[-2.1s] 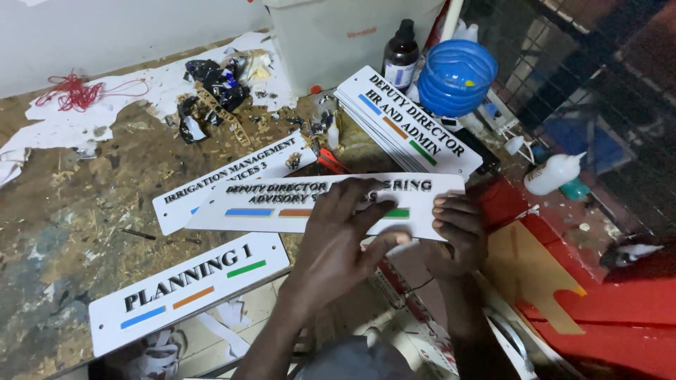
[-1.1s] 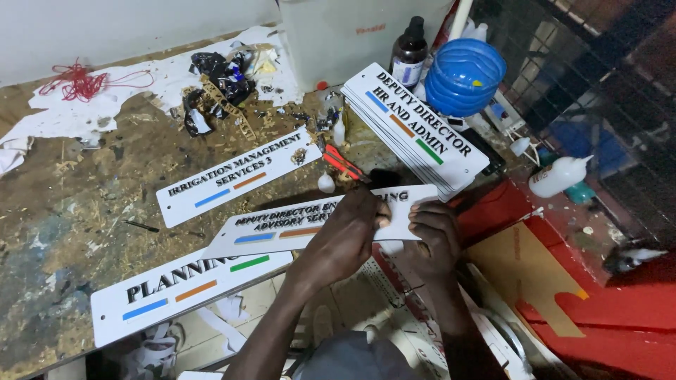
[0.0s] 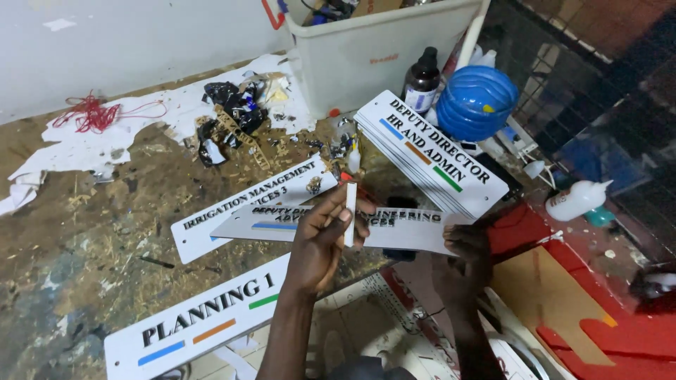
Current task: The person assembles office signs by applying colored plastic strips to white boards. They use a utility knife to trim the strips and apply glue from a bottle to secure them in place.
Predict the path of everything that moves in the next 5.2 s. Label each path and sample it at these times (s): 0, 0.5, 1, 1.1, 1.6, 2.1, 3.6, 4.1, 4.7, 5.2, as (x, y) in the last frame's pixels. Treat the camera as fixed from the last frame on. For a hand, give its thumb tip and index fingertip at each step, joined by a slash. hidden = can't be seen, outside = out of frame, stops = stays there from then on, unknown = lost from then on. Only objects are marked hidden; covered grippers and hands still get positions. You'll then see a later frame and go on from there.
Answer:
white Deputy Director Engineering Advisory Services sign: (340, 227) (350, 177) (530, 125) (569, 112) (566, 83) hidden hidden hidden hidden hidden
green plastic strip: (350, 214) (361, 197) (473, 176) (484, 175) (478, 172) (381, 178) (356, 278) (244, 312) (137, 360) (201, 352)
red utility knife: (348, 177) (348, 177) (348, 177) (348, 177) (348, 177) (348, 177) (391, 281) (298, 314) (204, 348) (249, 346)
left hand: (345, 212)/(354, 179) (357, 183)/(369, 206) (475, 167)/(485, 165) (486, 165)/(494, 162) (482, 163)/(479, 160) (387, 181)/(376, 164) (361, 280)/(351, 248) (246, 315)/(253, 290) (131, 372)/(150, 348) (192, 365)/(211, 344)
right hand: (441, 244)/(445, 245) (453, 225)/(470, 227) (594, 205)/(597, 222) (624, 200)/(617, 220) (564, 144)/(569, 139) (422, 194)/(412, 194) (389, 290)/(397, 266) (301, 317)/(296, 292) (232, 349)/(199, 332) (259, 342)/(249, 326)

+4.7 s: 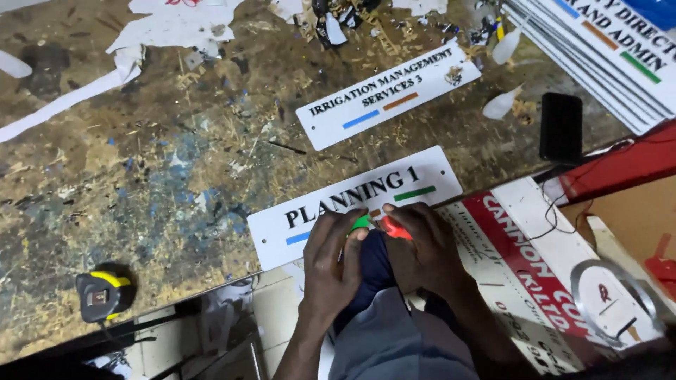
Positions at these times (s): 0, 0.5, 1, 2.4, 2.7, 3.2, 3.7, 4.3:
green plastic strip: (358, 223) (423, 222) (465, 235) (414, 208) (407, 206) (414, 208) (418, 210) (426, 220)
red utility knife: (394, 227) (442, 229) (504, 235) (492, 227) (454, 237) (436, 224) (437, 207) (444, 212)
left hand: (358, 232)/(366, 212) (420, 233)/(428, 215) (461, 244)/(468, 228) (411, 197)/(418, 175) (403, 190)/(416, 177) (382, 177)/(434, 180) (370, 176)/(444, 182) (373, 181)/(452, 194)
right hand: (415, 233)/(389, 209) (445, 228)/(445, 207) (481, 246)/(482, 223) (485, 234)/(493, 213) (457, 241)/(442, 211) (442, 230)/(427, 221) (441, 207)/(432, 206) (453, 213)/(435, 212)

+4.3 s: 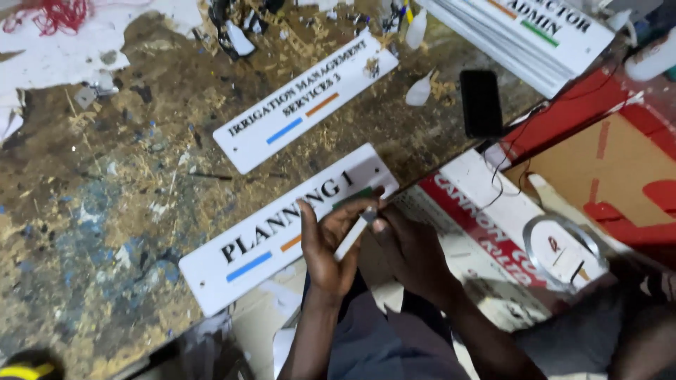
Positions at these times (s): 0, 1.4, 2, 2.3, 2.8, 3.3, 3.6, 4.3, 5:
red utility knife: (374, 220) hidden hidden hidden hidden hidden hidden hidden (366, 233)
left hand: (291, 206)/(376, 201) (288, 207)/(372, 197) (288, 208)/(374, 196) (294, 202)/(379, 193) (292, 197)/(380, 188) (291, 201)/(380, 191) (295, 199)/(379, 191) (288, 201)/(371, 196) (284, 206)/(366, 198)
right hand: (379, 221)/(366, 220) (362, 226)/(350, 227) (372, 223)/(366, 232) (356, 242)/(353, 244) (361, 228)/(363, 231) (363, 230)/(358, 230) (361, 239)/(356, 227) (366, 226)/(359, 226) (368, 223)/(365, 244)

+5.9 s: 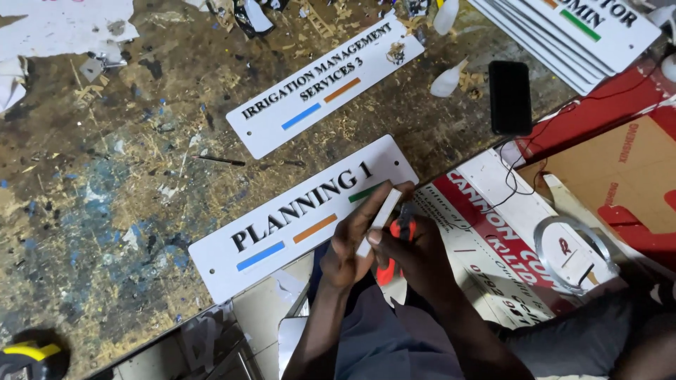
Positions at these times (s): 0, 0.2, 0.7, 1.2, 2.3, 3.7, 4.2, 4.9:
green plastic strip: (379, 222) (377, 231) (372, 231) (367, 238) (363, 249) (347, 196) (366, 212) (398, 216)
red utility knife: (395, 245) (393, 256) (396, 253) (392, 233) (386, 218) (442, 134) stops
left hand: (329, 252)/(387, 185) (350, 286)/(383, 194) (370, 278)/(372, 185) (362, 298)/(369, 188) (355, 313)/(368, 204) (321, 187)/(325, 188) (356, 215)/(356, 196) (361, 195)/(384, 198)
right hand: (368, 233)/(384, 262) (365, 242)/(379, 264) (364, 267)/(355, 248) (382, 229)/(381, 215) (385, 209)/(372, 205) (372, 203)/(371, 195) (394, 222)/(392, 213) (427, 226)/(429, 222)

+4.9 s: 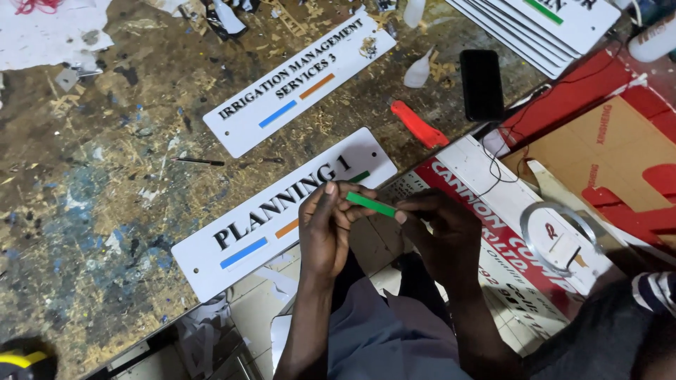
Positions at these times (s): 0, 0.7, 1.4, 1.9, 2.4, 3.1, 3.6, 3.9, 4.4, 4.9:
green plastic strip: (371, 205) (346, 201) (353, 225) (334, 216) (337, 118) (347, 69) (325, 87) (302, 106) (305, 105) (313, 115)
white Irrigation Management Services 3 sign: (299, 82) (299, 82) (299, 82) (299, 82) (299, 82) (295, 99) (287, 86) (263, 108) stops
small white glue bottle: (418, 72) (418, 72) (418, 72) (418, 72) (418, 72) (418, 72) (418, 72) (418, 72) (395, 91) (413, 74)
left hand: (333, 186)/(357, 188) (308, 191)/(314, 190) (342, 236)/(342, 221) (329, 222)/(326, 212) (332, 123)/(328, 119) (347, 72)/(343, 68) (326, 95)/(318, 91) (295, 119)/(291, 110) (299, 108)/(296, 102) (304, 116)/(303, 109)
right hand: (399, 213)/(400, 209) (368, 213)/(369, 200) (368, 226)/(366, 214) (354, 213)/(347, 204) (448, 66)/(455, 67) (389, 54)/(377, 47) (396, 33)/(375, 28) (350, 89)/(332, 77) (402, 76)/(384, 77) (335, 111)/(327, 107)

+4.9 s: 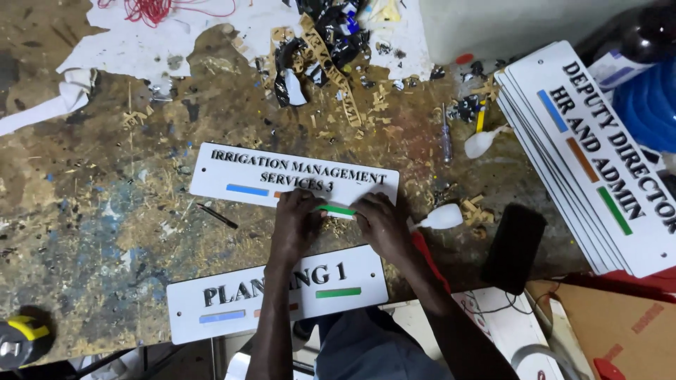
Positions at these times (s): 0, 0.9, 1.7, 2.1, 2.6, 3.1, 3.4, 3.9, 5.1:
small white glue bottle: (443, 217) (443, 217) (460, 226) (402, 293) (370, 303) (376, 299) (366, 325) (358, 340) (328, 353)
white Planning 1 sign: (278, 293) (278, 293) (278, 293) (278, 293) (246, 305) (248, 301) (244, 304) (229, 314) (229, 314)
green plastic strip: (338, 292) (338, 292) (338, 292) (338, 292) (338, 292) (338, 292) (310, 294) (328, 326) (306, 339)
left hand: (324, 213)/(326, 205) (315, 214)/(321, 193) (304, 246)/(304, 242) (310, 291)/(312, 289) (287, 330)/(283, 318) (294, 308)/(291, 293) (286, 307)/(287, 298) (288, 344)/(289, 346) (296, 363)/(307, 320)
right hand: (356, 216)/(350, 210) (371, 209)/(363, 200) (457, 234)/(455, 213) (387, 292)/(394, 279) (358, 295)/(373, 286) (363, 290)/(372, 283) (349, 312)/(354, 305) (336, 330)/(342, 334) (307, 341)/(308, 336)

